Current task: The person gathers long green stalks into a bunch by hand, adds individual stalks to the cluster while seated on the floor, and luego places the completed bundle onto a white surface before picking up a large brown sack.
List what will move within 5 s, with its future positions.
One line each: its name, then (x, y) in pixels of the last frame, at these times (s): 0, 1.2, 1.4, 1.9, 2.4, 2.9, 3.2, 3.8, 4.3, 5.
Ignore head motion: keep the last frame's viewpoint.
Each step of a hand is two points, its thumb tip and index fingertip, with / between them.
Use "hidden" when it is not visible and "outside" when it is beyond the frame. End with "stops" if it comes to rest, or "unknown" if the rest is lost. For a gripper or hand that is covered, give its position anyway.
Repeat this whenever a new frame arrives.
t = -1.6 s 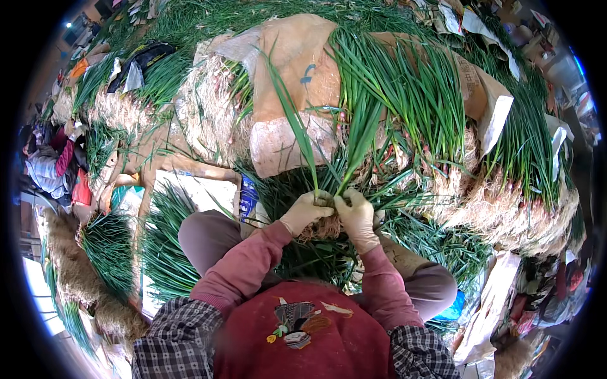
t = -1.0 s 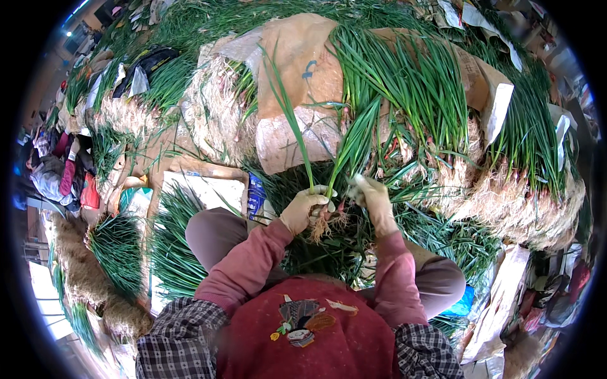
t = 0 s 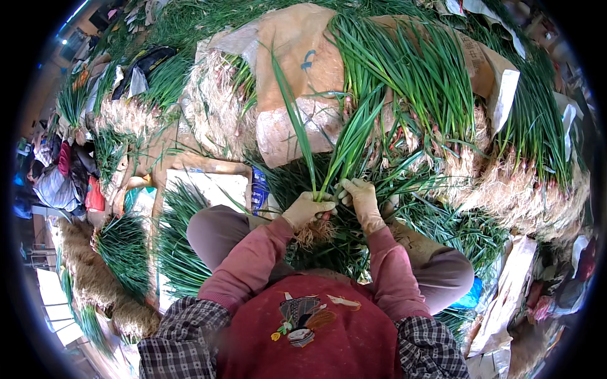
bunch of green garlic stalks: (321, 172) (291, 138) (289, 138) (274, 129) (258, 127) (268, 132) (275, 135) (289, 141) (291, 145) (265, 143)
left hand: (333, 204)/(335, 200) (320, 179)/(325, 168) (313, 180)/(318, 167) (301, 169)/(307, 164) (292, 168)/(296, 161) (298, 173)/(302, 165) (304, 177)/(304, 160) (319, 184)/(319, 182) (315, 185)/(317, 184) (293, 171)/(296, 166)
right hand: (344, 182)/(343, 190) (364, 218)/(363, 218) (365, 191)/(366, 196) (353, 118)/(376, 108) (347, 112)/(346, 102) (415, 125)/(419, 119) (355, 130)/(360, 125) (320, 164)/(327, 163) (334, 158)/(328, 165) (333, 152)/(339, 148)

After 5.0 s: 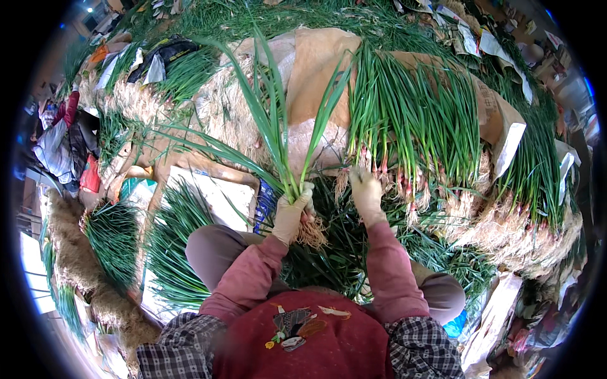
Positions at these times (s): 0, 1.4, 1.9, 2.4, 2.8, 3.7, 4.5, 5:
bunch of green garlic stalks: (286, 161) (300, 169) (282, 163) (293, 160) (304, 158) (300, 160) (323, 163) (296, 146)
left hand: (310, 193)/(313, 188) (319, 203)/(321, 206) (306, 192)/(310, 188) (319, 202)/(318, 193) (329, 201)/(331, 187) (327, 213)/(329, 202) (339, 213)/(339, 211) (323, 203)/(322, 190)
right hand: (346, 179)/(351, 175) (327, 191)/(321, 196) (343, 199)/(367, 180) (357, 199)/(359, 201) (350, 196)/(352, 198) (370, 178)/(375, 177) (349, 191)/(343, 197) (402, 201)/(406, 202)

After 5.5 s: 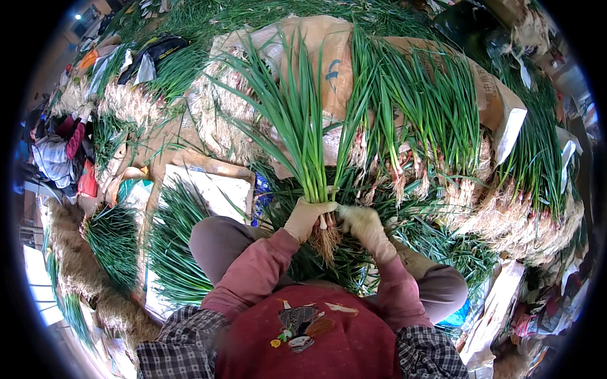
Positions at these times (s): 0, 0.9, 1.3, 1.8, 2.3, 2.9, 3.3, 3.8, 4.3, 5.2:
bunch of green garlic stalks: (308, 156) (295, 147) (285, 151) (307, 154) (297, 150) (300, 146) (307, 150) (304, 152) (292, 147) (286, 147)
left hand: (334, 205)/(335, 191) (328, 202)/(330, 195) (320, 197)/(320, 193) (333, 202)/(335, 195) (328, 205)/(326, 202) (329, 207)/(329, 194) (331, 208)/(334, 194) (325, 213)/(330, 198) (320, 206)/(324, 187) (317, 205)/(319, 188)
right hand: (343, 209)/(342, 212) (358, 153)/(359, 153) (350, 206)/(355, 206) (346, 207)/(347, 207) (336, 199)/(340, 200) (376, 172)/(381, 175) (348, 179)/(333, 187) (347, 199)/(349, 199) (352, 176)/(354, 173) (353, 160)/(357, 161)

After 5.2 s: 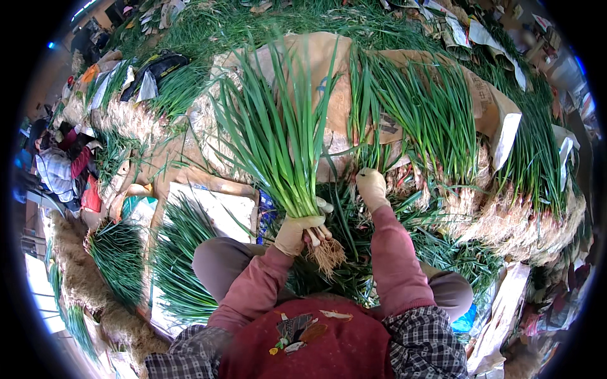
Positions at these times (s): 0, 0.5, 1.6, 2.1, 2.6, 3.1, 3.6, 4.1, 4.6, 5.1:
bunch of green garlic stalks: (289, 166) (294, 168) (283, 162) (304, 170) (307, 174) (306, 177) (306, 178) (306, 180) (302, 177) (299, 176)
left hand: (321, 221)/(323, 205) (322, 221)/(326, 201) (315, 222)/(317, 204) (330, 224)/(335, 207) (330, 229)/(333, 216) (326, 231)/(331, 232) (319, 234)/(332, 233) (323, 238)/(328, 232) (322, 233)/(330, 222) (323, 237)/(328, 222)
right hand: (355, 175)/(358, 176) (342, 199)/(347, 195) (356, 143)/(361, 135) (351, 223)/(352, 224) (338, 204)/(338, 205) (337, 211)/(336, 209) (337, 215)/(334, 190) (380, 198)/(383, 196) (360, 227)/(360, 208) (358, 251)/(359, 249)

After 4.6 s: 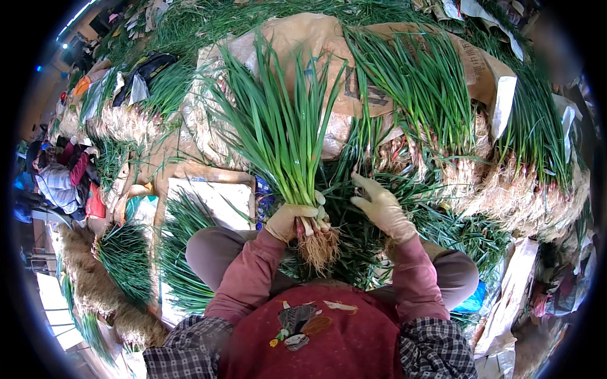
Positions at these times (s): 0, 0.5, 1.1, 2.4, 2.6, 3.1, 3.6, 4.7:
bunch of green garlic stalks: (289, 156) (287, 155) (289, 152) (248, 141) (273, 151) (278, 150) (284, 157) (269, 145)
left hand: (314, 212)/(322, 200) (314, 216)/(319, 201) (312, 208)/(318, 194) (276, 223)/(289, 202) (299, 204)/(306, 186) (307, 205)/(313, 188) (313, 207)/(322, 195) (309, 205)/(312, 190)
right hand: (355, 204)/(355, 185) (359, 231)/(359, 228) (347, 186)/(350, 189) (367, 141)/(371, 139) (360, 176)/(365, 176) (367, 180)/(372, 180) (334, 204)/(331, 197) (358, 111)/(361, 99)

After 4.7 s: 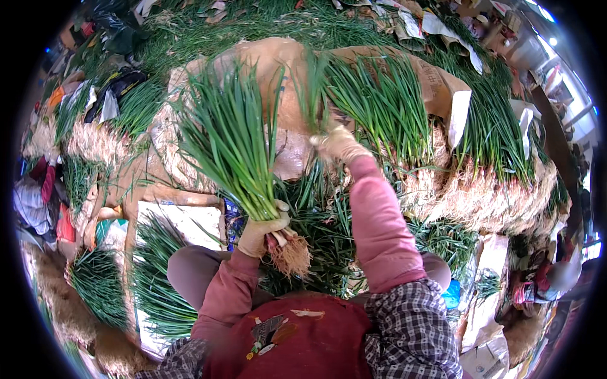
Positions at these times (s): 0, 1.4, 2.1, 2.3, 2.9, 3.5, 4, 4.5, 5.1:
bunch of green garlic stalks: (245, 166) (279, 170) (276, 168) (272, 168) (271, 164) (276, 170) (274, 174) (259, 171) (277, 173)
left hand: (285, 221)/(286, 207) (308, 221)/(314, 218) (307, 220)/(309, 210) (306, 223)/(306, 210) (307, 217)/(310, 204) (310, 218)/(316, 215) (302, 225)/(307, 220) (294, 221)/(300, 204) (304, 224)/(310, 213)
right hand: (325, 132)/(327, 121) (317, 194)/(312, 197) (323, 217)/(326, 216) (354, 182)/(357, 186) (363, 165)/(361, 167) (319, 200)/(324, 202) (307, 201)/(308, 206) (328, 178)/(331, 176) (321, 200)/(319, 203)

